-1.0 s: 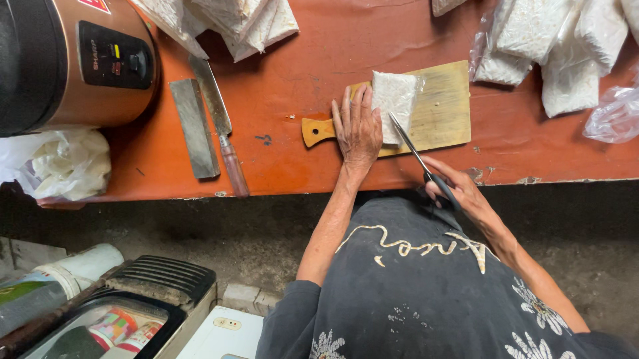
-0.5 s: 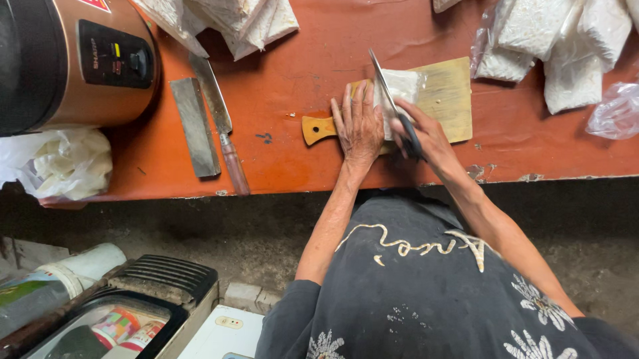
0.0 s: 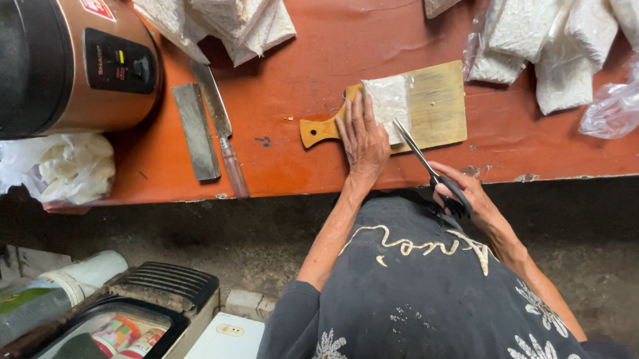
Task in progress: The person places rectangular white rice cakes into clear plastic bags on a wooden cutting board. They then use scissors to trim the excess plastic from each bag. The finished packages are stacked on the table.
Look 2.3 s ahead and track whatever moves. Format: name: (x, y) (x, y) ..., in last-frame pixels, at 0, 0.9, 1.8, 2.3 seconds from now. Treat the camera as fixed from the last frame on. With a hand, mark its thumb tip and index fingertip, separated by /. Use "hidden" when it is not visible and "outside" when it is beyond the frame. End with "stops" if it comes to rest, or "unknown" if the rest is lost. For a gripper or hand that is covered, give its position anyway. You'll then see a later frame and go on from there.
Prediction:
black-handled scissors: (432, 175) (403, 102) (496, 186) (460, 176)
white rice cake in clear bag: (387, 106) (392, 95) outside outside
left hand: (382, 124)/(365, 94) (389, 105)/(381, 83) outside outside
right hand: (436, 184)/(427, 161) (417, 103)/(402, 95) (499, 203)/(494, 178) (462, 192)/(459, 169)

